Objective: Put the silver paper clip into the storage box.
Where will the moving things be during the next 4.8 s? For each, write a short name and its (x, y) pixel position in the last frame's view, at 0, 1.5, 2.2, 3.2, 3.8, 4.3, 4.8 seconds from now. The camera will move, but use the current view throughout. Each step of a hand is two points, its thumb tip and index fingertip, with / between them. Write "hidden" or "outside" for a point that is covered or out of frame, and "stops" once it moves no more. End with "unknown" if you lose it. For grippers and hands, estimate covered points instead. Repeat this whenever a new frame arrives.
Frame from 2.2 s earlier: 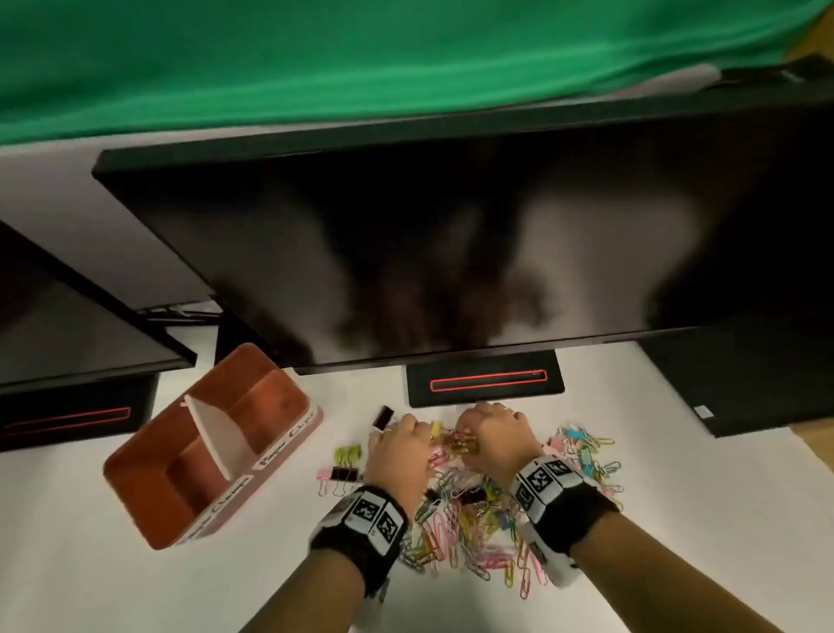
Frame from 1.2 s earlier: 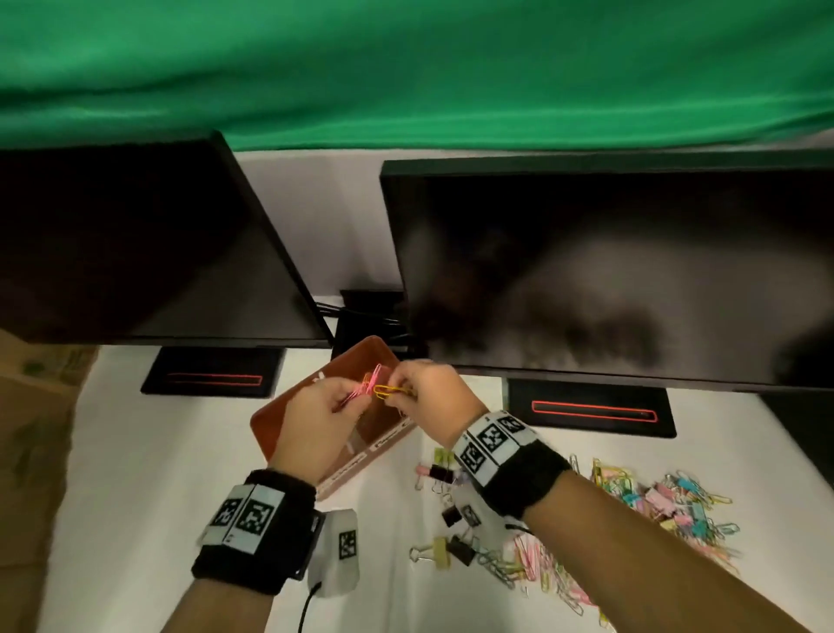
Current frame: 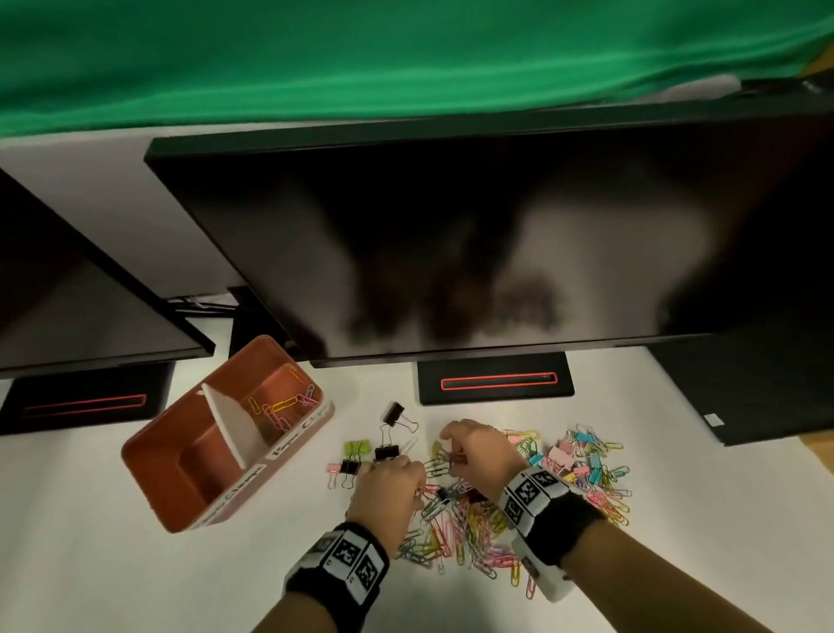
left hand: (425, 491)/(426, 475) (362, 493)/(362, 479) (375, 476)/(380, 472) (400, 492)/(397, 492) (414, 509)/(411, 505) (381, 500)/(393, 501) (384, 498)/(391, 496)
right hand: (453, 466)/(441, 434) (417, 458)/(412, 438) (437, 470)/(428, 471) (419, 460)/(414, 458) (420, 487)/(409, 487) (424, 474)/(415, 471) (427, 456)/(418, 454)

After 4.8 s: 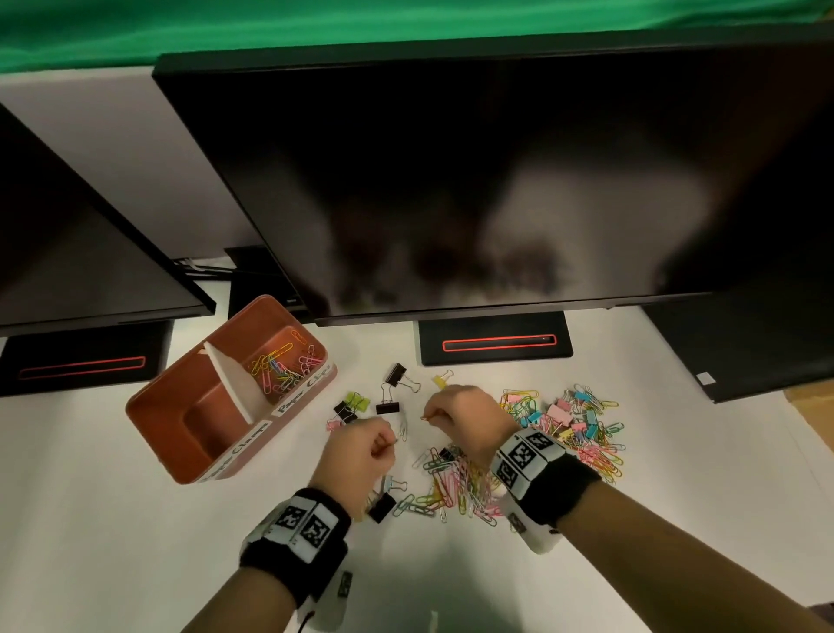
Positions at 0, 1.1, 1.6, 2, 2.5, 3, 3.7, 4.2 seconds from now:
left hand: (389, 452)/(395, 450) (350, 483)/(354, 478) (367, 462)/(355, 466) (359, 452)/(358, 448) (364, 465)/(372, 462) (420, 507)/(424, 481) (411, 495)/(414, 481) (410, 491)/(408, 498)
right hand: (430, 412)/(421, 412) (405, 448)/(398, 428) (423, 443)/(409, 441) (384, 459)/(372, 458) (406, 442)/(397, 441) (446, 504)/(430, 466) (449, 473)/(432, 468) (437, 462)/(428, 463)

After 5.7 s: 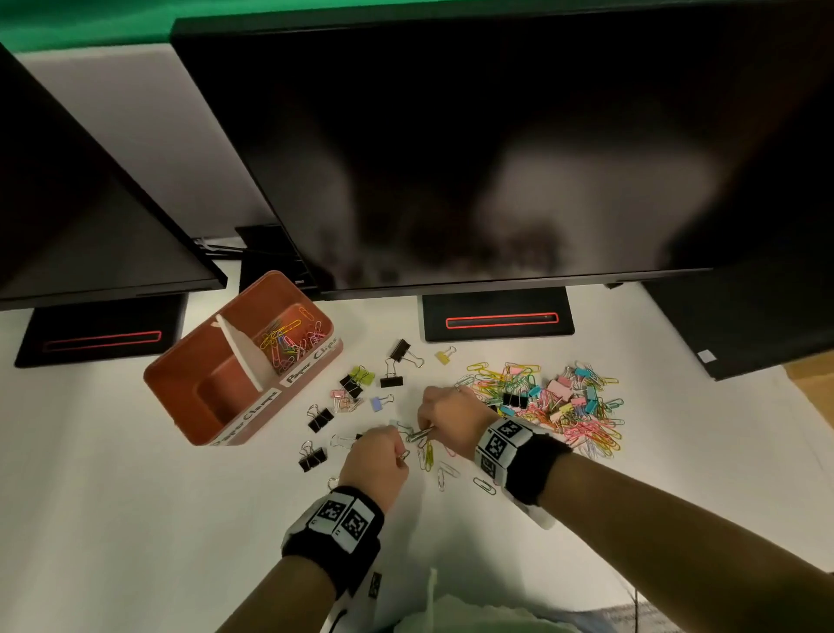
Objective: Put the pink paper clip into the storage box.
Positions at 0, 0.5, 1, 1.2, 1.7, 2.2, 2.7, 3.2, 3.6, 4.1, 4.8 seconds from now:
silver paper clip: (422, 435) (421, 436) hidden hidden hidden (438, 411) (267, 312) hidden hidden hidden hidden
left hand: (398, 457)/(403, 448) (418, 472)/(414, 472) (420, 465)/(428, 469) (419, 456)/(427, 442) (405, 450)/(412, 442) (405, 443)/(410, 436) (269, 343)/(265, 325) (418, 468)/(413, 423) (426, 455)/(428, 423) (436, 466)/(424, 440) (419, 438)/(418, 435)
right hand: (430, 427)/(421, 423) (432, 423)/(429, 426) (464, 451)/(460, 437) (447, 462)/(447, 416) (449, 441)/(442, 433) (443, 410)/(435, 403) (276, 329)/(269, 313) (441, 449)/(427, 418) (449, 438)/(436, 383) (435, 442)/(420, 407) (451, 418)/(448, 419)

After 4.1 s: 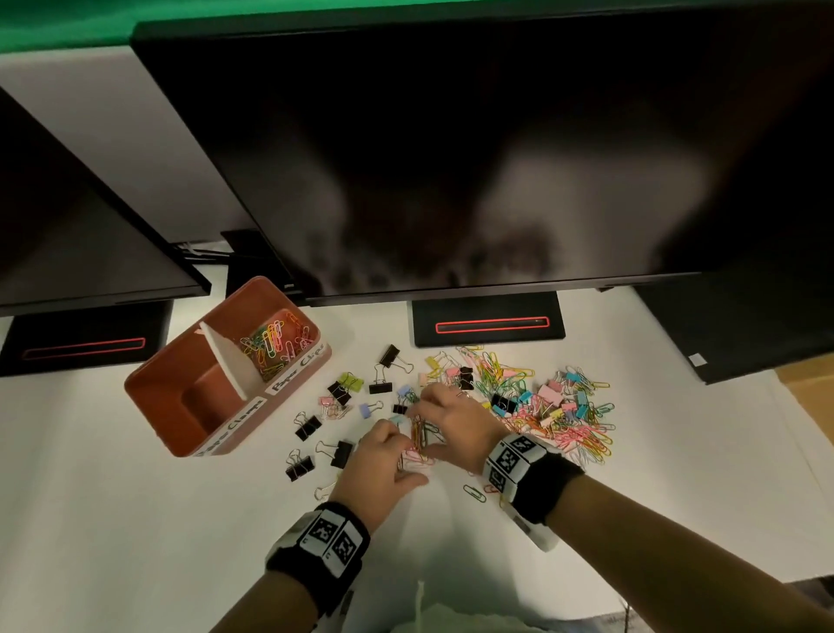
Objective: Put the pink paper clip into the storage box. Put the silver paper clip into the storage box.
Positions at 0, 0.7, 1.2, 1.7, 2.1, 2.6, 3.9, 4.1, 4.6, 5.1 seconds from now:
pink paper clip: hidden (413, 450) (415, 449) (249, 333) hidden hidden hidden hidden hidden hidden
left hand: (425, 474)/(414, 447) (408, 446)/(408, 443) (407, 443)/(410, 444) (258, 349)/(251, 335) (374, 466)/(377, 447) (385, 469)/(382, 470) (409, 430)/(403, 435) (405, 418)/(403, 423) (405, 430)/(415, 431) (422, 412)/(428, 399)
right hand: (424, 449)/(409, 414) (440, 425)/(437, 426) (446, 416)/(442, 418) (266, 331)/(265, 312) (397, 396)/(398, 384) (418, 403)/(406, 396) (446, 432)/(443, 433) (468, 427)/(459, 406) (463, 437)/(467, 435) (471, 436)/(469, 437)

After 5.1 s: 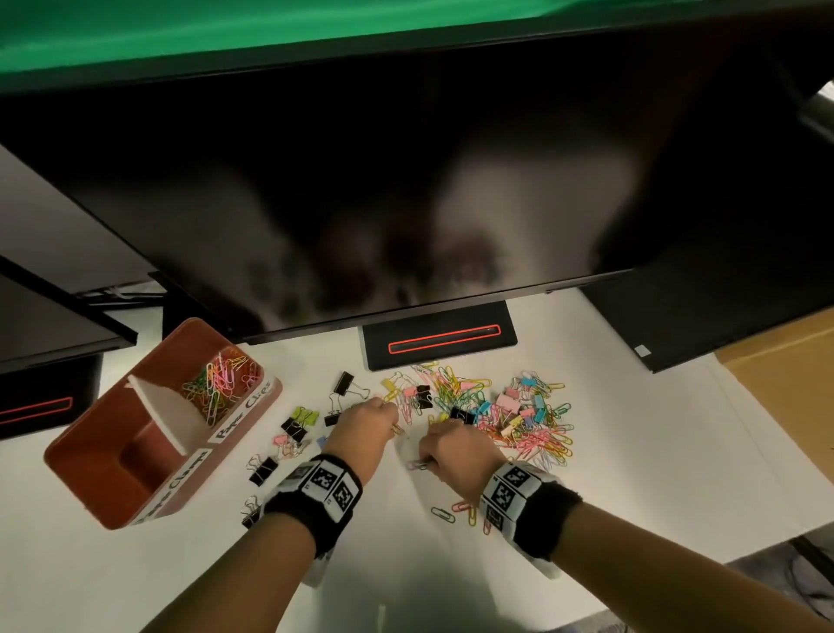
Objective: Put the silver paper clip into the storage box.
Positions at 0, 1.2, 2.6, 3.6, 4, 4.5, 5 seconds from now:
pink paper clip: hidden hidden hidden hidden (436, 426) (398, 400) (191, 373)
left hand: (383, 437)/(389, 422) (387, 451)/(403, 444) (415, 414)/(417, 383) (392, 431)/(391, 420) (373, 475)/(382, 458) (351, 437)/(357, 435) (181, 406)/(182, 379)
right hand: (433, 456)/(432, 456) (458, 434)/(452, 432) (432, 383)/(420, 371) (437, 425)/(426, 413) (437, 422)/(432, 422) (400, 408)/(393, 402) (187, 384)/(191, 357)

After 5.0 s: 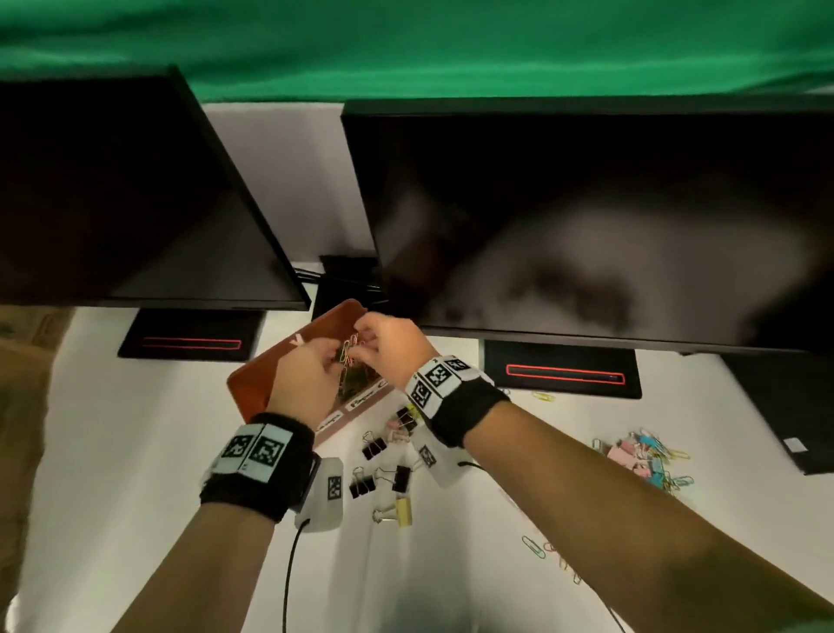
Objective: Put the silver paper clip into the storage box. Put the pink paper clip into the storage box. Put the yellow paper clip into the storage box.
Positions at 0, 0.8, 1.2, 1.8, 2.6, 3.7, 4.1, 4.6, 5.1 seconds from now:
yellow paper clip: hidden hidden hidden hidden (519, 494) (433, 412) hidden hidden hidden
left hand: (337, 368)/(340, 347) (512, 428)/(510, 417) (498, 434)/(507, 432) (510, 502)/(522, 494) (516, 489)/(514, 484) (431, 419)/(435, 411) (348, 364)/(351, 353) (515, 471)/(526, 451) (533, 455)/(536, 447)
right hand: (349, 352)/(353, 331) (546, 414)/(532, 394) (550, 427)/(539, 426) (548, 483)/(543, 483) (547, 466)/(535, 449) (475, 419)/(466, 396) (355, 355)/(352, 329) (591, 445)/(575, 431) (563, 482)/(537, 448)

